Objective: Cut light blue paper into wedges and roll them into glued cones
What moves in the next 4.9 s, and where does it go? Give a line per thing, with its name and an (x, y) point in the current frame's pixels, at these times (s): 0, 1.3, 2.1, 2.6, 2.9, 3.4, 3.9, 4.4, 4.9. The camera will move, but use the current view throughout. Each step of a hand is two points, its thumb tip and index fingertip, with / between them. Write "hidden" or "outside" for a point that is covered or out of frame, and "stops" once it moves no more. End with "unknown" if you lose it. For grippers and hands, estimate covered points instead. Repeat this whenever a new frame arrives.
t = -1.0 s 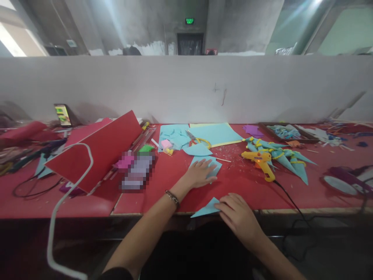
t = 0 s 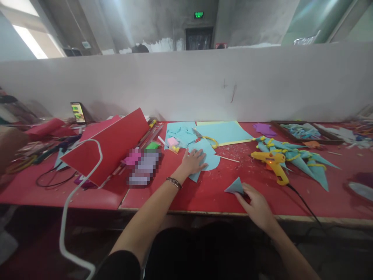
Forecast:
folded light blue paper cone: (235, 187) (215, 188) (223, 197) (222, 182) stops
yellow hot glue gun: (273, 163) (273, 163) (273, 163) (272, 159) (283, 149) (254, 179) (254, 181) (253, 179) (252, 176)
left hand: (207, 165)/(206, 156) (203, 184)/(211, 179) (218, 212)/(224, 198) (218, 198)/(220, 183) stops
right hand: (235, 192)/(230, 191) (218, 189)/(211, 178) (240, 188)/(229, 188) (275, 171)/(277, 165) (287, 163)/(288, 156) (256, 191)/(263, 180) (261, 192)/(263, 183) (264, 190)/(263, 182) (263, 186)/(261, 179)

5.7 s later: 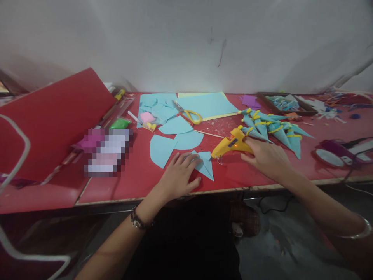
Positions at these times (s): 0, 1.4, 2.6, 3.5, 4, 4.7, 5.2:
folded light blue paper cone: (205, 164) (204, 164) (173, 129) (179, 136) (181, 139) (192, 128) (191, 127)
yellow hot glue gun: (233, 143) (256, 129) (249, 132) stops
left hand: (200, 178)/(203, 162) (194, 166)/(197, 152) (168, 132)/(163, 132) (169, 125)/(173, 123) (172, 123)/(182, 123) (187, 134)/(183, 136) (180, 128)/(181, 138)
right hand: (242, 153)/(241, 145) (256, 139)/(257, 135) (224, 138)/(222, 137) (184, 132)/(181, 134) (180, 142)/(179, 145) (189, 129)/(191, 132) (189, 131)/(190, 136)

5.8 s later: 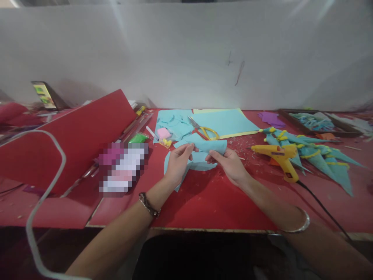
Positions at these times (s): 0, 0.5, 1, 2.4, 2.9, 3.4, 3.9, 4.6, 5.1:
folded light blue paper cone: (210, 146) (209, 147) (210, 147) (215, 144) (217, 142) (214, 144) (213, 144) (210, 147) (208, 150)
right hand: (210, 151)/(208, 157) (209, 151)/(208, 157) (209, 151)/(209, 158) (214, 147)/(213, 154) (216, 146)/(214, 152) (214, 148)/(212, 154) (213, 148)/(211, 155) (210, 151)/(208, 155) (207, 155)/(208, 152)

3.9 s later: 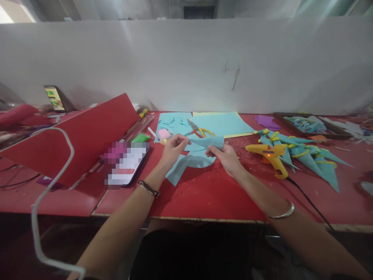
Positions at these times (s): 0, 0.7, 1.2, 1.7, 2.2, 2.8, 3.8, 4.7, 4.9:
folded light blue paper cone: (209, 142) (206, 145) (204, 148) (201, 153) (198, 150) (197, 149) (197, 150) (199, 152) (201, 152)
left hand: (188, 141)/(188, 142) (199, 148)/(197, 145) (201, 148)/(194, 154) (200, 147)/(194, 153) (193, 141)/(188, 144) (186, 139)/(186, 143) (182, 139)/(181, 142) (200, 148)/(195, 150) (201, 151)/(197, 153)
right hand: (208, 146)/(207, 152) (206, 148)/(204, 153) (203, 152)/(204, 150) (203, 150)/(197, 151) (202, 152)/(195, 155) (202, 154)/(198, 159) (203, 155)/(197, 155) (206, 153)/(201, 153) (207, 153)/(202, 154)

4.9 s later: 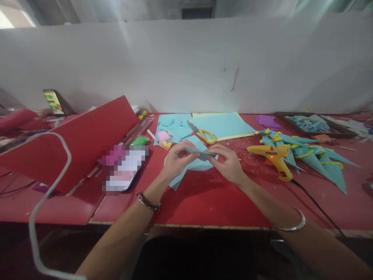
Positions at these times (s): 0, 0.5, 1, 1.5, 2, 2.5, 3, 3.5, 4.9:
folded light blue paper cone: (202, 155) (208, 170) (206, 166) (204, 166) (206, 177) (207, 179) (207, 178) (206, 177) (203, 174)
left hand: (202, 154)/(198, 156) (214, 169)/(217, 176) (209, 167)/(217, 165) (207, 152)/(205, 164) (212, 163)/(199, 173) (213, 166)/(205, 175) (212, 165)/(205, 174) (210, 162)/(202, 171) (208, 159)/(202, 169)
right hand: (208, 155)/(203, 156) (233, 173)/(216, 171) (224, 170)/(211, 169) (217, 163)/(215, 175) (206, 159)/(208, 159) (210, 155)/(209, 158) (212, 153)/(208, 155) (213, 150)/(205, 153) (212, 151)/(212, 145)

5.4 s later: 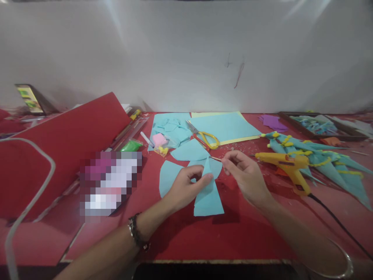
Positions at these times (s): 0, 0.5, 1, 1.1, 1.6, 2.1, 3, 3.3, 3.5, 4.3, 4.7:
folded light blue paper cone: (208, 194) (208, 193) (208, 193) (208, 193) (215, 199) (225, 197) (217, 198) stops
left hand: (214, 174)/(208, 185) (213, 174)/(205, 184) (212, 173)/(201, 185) (213, 173)/(201, 184) (210, 180)/(205, 194) (136, 159)/(140, 155) (219, 180)/(202, 188) (218, 178)/(202, 188) stops
right hand: (222, 158)/(224, 163) (222, 158)/(215, 160) (216, 166)/(219, 169) (215, 167)/(220, 170) (212, 170)/(216, 177) (212, 170)/(212, 175) (218, 160)/(220, 165) (222, 157)/(222, 172) (217, 161)/(219, 169) (218, 161)/(212, 161) (217, 164)/(213, 165)

